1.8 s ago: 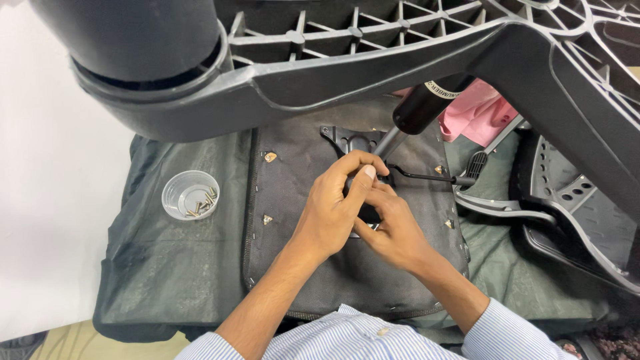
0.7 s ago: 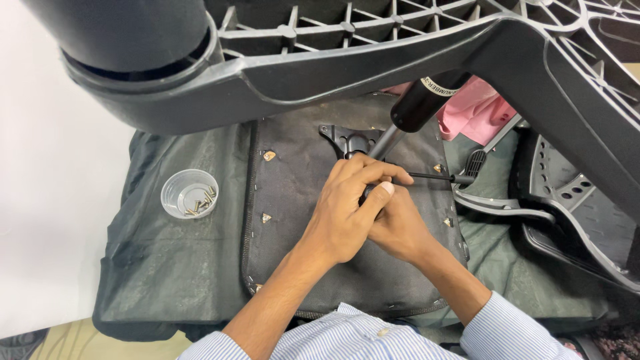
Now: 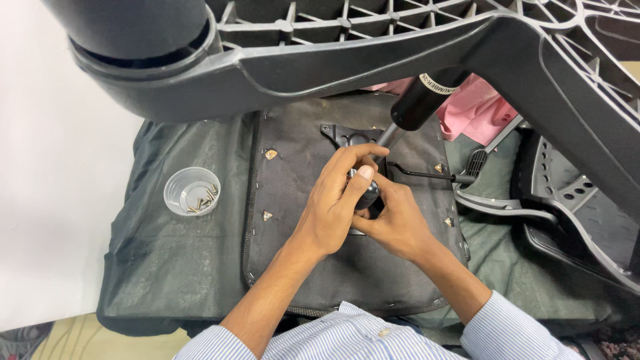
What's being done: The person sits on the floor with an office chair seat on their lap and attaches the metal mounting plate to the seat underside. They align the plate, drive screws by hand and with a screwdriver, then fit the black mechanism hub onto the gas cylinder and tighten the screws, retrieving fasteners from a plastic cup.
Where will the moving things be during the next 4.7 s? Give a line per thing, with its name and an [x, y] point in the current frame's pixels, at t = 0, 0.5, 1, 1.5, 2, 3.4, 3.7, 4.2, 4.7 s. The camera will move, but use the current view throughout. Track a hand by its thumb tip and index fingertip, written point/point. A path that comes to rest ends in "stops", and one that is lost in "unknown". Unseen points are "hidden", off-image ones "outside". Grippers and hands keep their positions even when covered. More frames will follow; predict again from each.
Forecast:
left hand: [365, 167]/[383, 157] [372, 168]/[377, 191] [383, 164]/[384, 176] [379, 167]/[375, 185] [383, 168]/[385, 165] [396, 186]/[405, 191] [381, 184]/[390, 183] [330, 231]/[328, 223] [327, 230]/[324, 222]
right hand: [350, 215]/[354, 185] [354, 215]/[355, 196] [350, 208]/[355, 180] [352, 207]/[362, 192] [355, 216]/[355, 193] [361, 218]/[366, 193] [360, 214]/[367, 195] [349, 219]/[353, 199] [343, 220]/[346, 200]

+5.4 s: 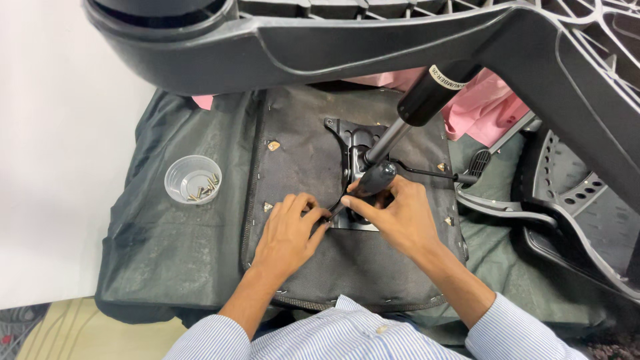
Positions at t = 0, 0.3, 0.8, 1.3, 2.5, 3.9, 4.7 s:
black-handled screwdriver: [370, 184] [380, 188] [355, 197] [353, 195] [390, 180] [442, 207] [460, 248]
small metal screw: hidden hidden hidden hidden [341, 194] [394, 220] [429, 229]
left hand: [326, 228]/[327, 214] [318, 230]/[308, 192] [267, 203]/[269, 188] [198, 192]/[203, 185] [336, 198]/[339, 185] [370, 220]/[369, 194] [418, 216]/[374, 182]
right hand: [348, 202]/[355, 193] [354, 195]/[359, 180] [344, 204]/[334, 184] [334, 195]/[338, 183] [361, 198]/[367, 205] [403, 227]/[434, 228] [435, 229]/[460, 232]

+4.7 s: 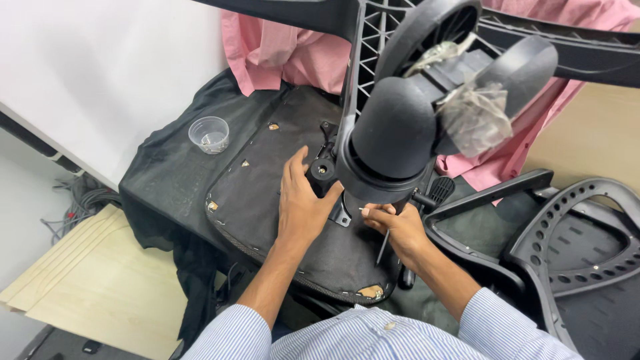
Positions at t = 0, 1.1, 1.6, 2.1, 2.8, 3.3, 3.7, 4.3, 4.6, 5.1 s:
black-handled screwdriver: [387, 232] [397, 190] [392, 193] [386, 192] [390, 193] [386, 192] [383, 191] [397, 175] [403, 169] [404, 177]
black five-star chair base: [392, 30] [398, 8] [393, 14] [433, 39] stops
left hand: [340, 186]/[302, 145] [367, 90]/[368, 71] [318, 59]/[321, 72] [328, 221]/[318, 206] [333, 224]/[329, 215] [363, 222]/[358, 210] [360, 218]/[356, 209] stops
right hand: [367, 211]/[389, 216] [368, 202]/[392, 202] [367, 207]/[388, 205] [361, 208]/[383, 204] [367, 206]/[386, 204] [361, 209]/[381, 204] [358, 206]/[378, 203] [390, 169]/[384, 187] [391, 175]/[393, 174] [388, 185]/[389, 180]

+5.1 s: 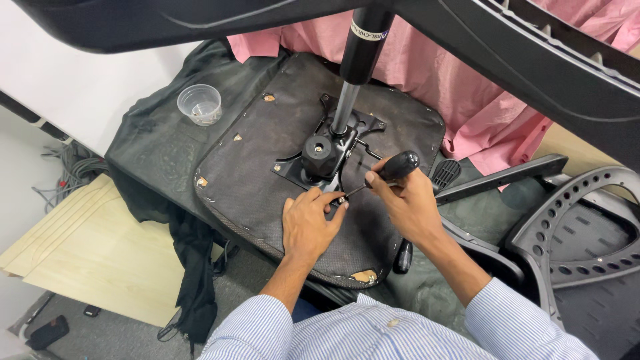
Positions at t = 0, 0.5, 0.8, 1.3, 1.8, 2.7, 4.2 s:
black-handled screwdriver: [390, 171] [355, 154] [343, 148] [344, 145] [337, 161] [349, 163] [381, 167]
right hand: [370, 177]/[375, 172] [322, 186]/[337, 143] [314, 171]/[331, 139] [318, 166]/[326, 135] [318, 172]/[321, 154] [337, 173]/[344, 155] [359, 179]/[363, 171]

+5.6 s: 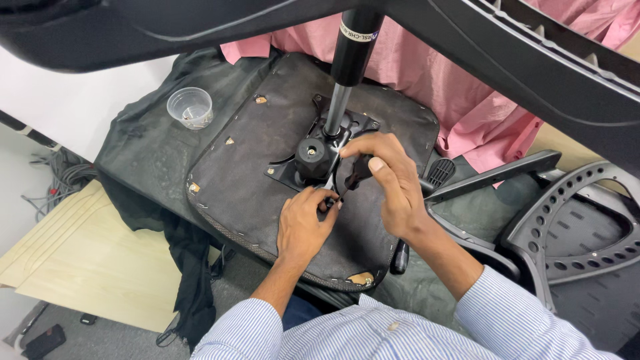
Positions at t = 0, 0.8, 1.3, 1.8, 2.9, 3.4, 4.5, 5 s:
black-handled screwdriver: [359, 172] [358, 164] [348, 165] [357, 170] [353, 159] [353, 162] [350, 158] [359, 160]
left hand: [337, 207]/[333, 199] [362, 190]/[342, 157] [357, 179]/[347, 156] [378, 168]/[359, 150] [375, 157]/[368, 140] [366, 162]/[371, 144] [366, 163]/[355, 135] [375, 162]/[354, 132]
right hand: [375, 160]/[348, 152] [342, 163]/[346, 142] [357, 162]/[349, 141] [353, 168]/[362, 152] [346, 173]/[356, 154] [347, 183]/[346, 165] [349, 174]/[354, 142] [347, 179]/[362, 146]

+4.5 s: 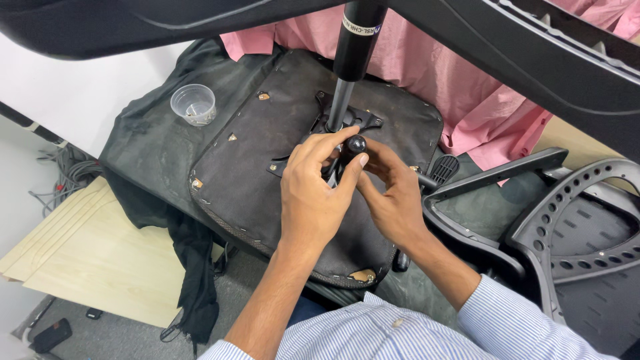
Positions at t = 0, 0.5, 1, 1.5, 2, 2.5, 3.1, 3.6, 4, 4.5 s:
left hand: [368, 158]/[356, 129] [377, 157]/[356, 126] [365, 159]/[353, 138] [374, 166]/[346, 147] [371, 164]/[350, 144] [374, 163]/[345, 143] [367, 158]/[349, 135] [368, 166]/[354, 141] [353, 168]/[352, 141] [371, 165]/[357, 135]
right hand: [351, 170]/[355, 137] [349, 174]/[364, 141] [360, 169]/[353, 125] [345, 177]/[346, 136] [360, 170]/[351, 130] [346, 176]/[352, 142] [361, 171]/[355, 129] [354, 171]/[363, 134] [369, 167]/[360, 133] [352, 171]/[365, 143]

